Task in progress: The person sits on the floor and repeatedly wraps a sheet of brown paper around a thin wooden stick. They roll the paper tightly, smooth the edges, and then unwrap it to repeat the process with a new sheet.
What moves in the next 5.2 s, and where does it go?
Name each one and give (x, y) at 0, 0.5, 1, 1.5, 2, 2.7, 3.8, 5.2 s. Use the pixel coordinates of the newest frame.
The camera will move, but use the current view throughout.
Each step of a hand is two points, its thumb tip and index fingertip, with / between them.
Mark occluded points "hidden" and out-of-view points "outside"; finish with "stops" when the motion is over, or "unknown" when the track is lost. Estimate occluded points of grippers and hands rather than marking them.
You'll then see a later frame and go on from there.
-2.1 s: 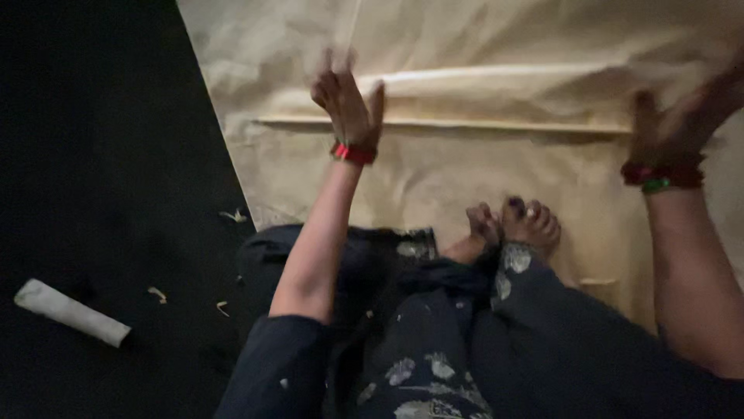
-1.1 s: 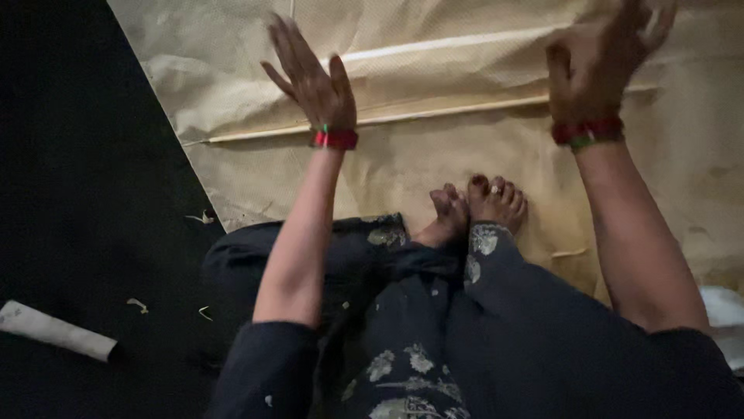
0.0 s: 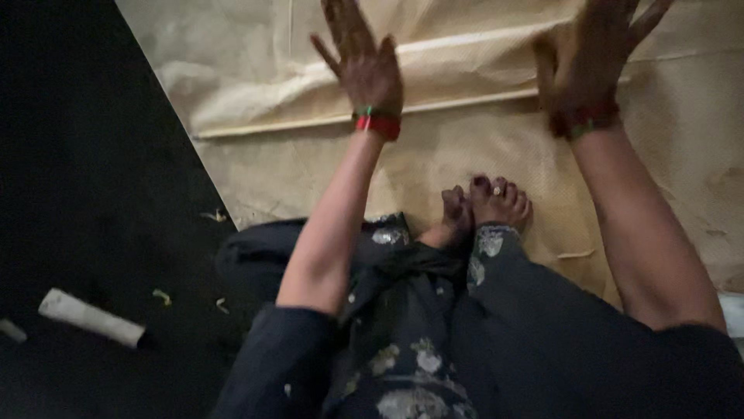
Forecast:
rolled brown paper tube: (418, 108) (440, 173) (450, 115) (439, 151) (443, 106) (431, 117) (450, 142) (450, 87)
left hand: (385, 38)/(348, 7) (389, 165)/(355, 138) (383, 45)/(351, 14) (354, 128)/(323, 101) (346, 30)/outside (350, 70)/(320, 34) (315, 119)/(272, 98) (371, 10)/outside
right hand: (534, 58)/outside (579, 180)/(620, 155) (603, 64)/(660, 47) (590, 166)/(647, 133) (588, 102)/(651, 58) (578, 136)/(642, 104) (588, 111)/(657, 67) (589, 29)/outside

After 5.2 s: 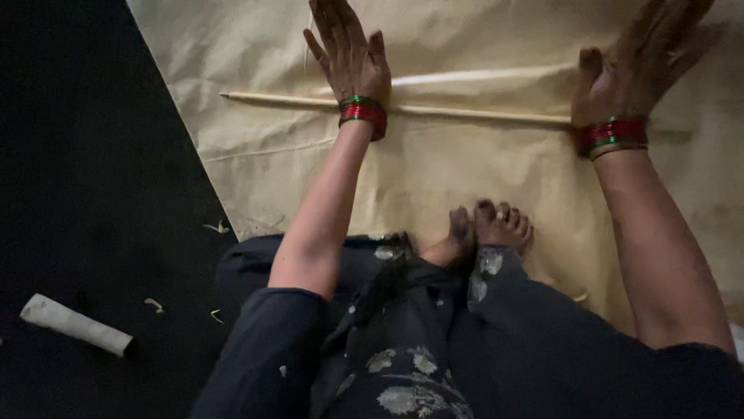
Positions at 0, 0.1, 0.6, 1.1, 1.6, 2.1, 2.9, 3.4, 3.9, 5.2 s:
rolled brown paper tube: (453, 113) (452, 127) (428, 157) (448, 96) (444, 187) (431, 142) (443, 148) (452, 156) (435, 131) (739, 130)
left hand: (380, 38)/(335, 5) (383, 71)/(337, 36) (449, 158)/(425, 121) (477, 26)/outside (372, 182)/(352, 172) (339, 103)/(287, 76) (358, 103)/(316, 77) (343, 153)/(309, 120) (330, 61)/(290, 21) (662, 152)/(626, 130)
right hand: (584, 68)/(657, 14) (560, 103)/(642, 48) (539, 181)/(591, 143) (589, 49)/outside (521, 182)/(572, 142) (495, 47)/outside (568, 106)/(636, 64) (555, 156)/(625, 107) (592, 105)/(654, 63) unknown

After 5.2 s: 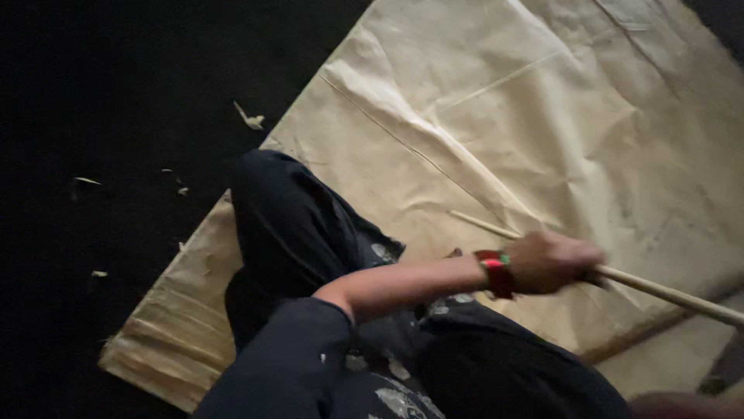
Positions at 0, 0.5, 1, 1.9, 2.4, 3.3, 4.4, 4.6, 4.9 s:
rolled brown paper tube: (616, 276) (588, 236) (535, 278) (142, 108) (393, 135) outside hidden hidden hidden
thin dark rod: hidden hidden hidden (743, 274) (576, 210) (575, 241) stops
long strip of brown paper: hidden hidden hidden hidden outside outside (637, 152) (634, 98) (546, 23)
left hand: (587, 274)/(572, 260) (526, 228)/(508, 210) (468, 281)/(451, 272) (128, 133)/(121, 120) (385, 126)/(382, 127) (484, 340)/(508, 337) unknown

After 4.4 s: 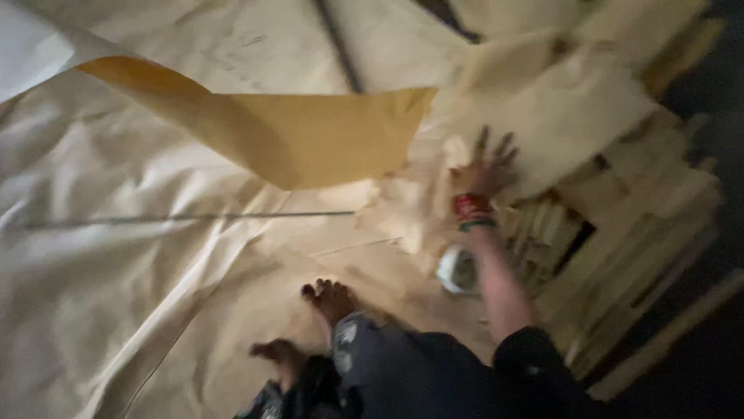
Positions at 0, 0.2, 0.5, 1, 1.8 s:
thin dark rod: (192, 218) (192, 218) (192, 218) (192, 218) (169, 233)
long strip of brown paper: (86, 164) (23, 164) outside outside (164, 287)
right hand: (450, 166)/(495, 126) (387, 166)/(410, 119) (258, 213)/(250, 153) (136, 265)/(78, 238) (250, 217)/(242, 188)

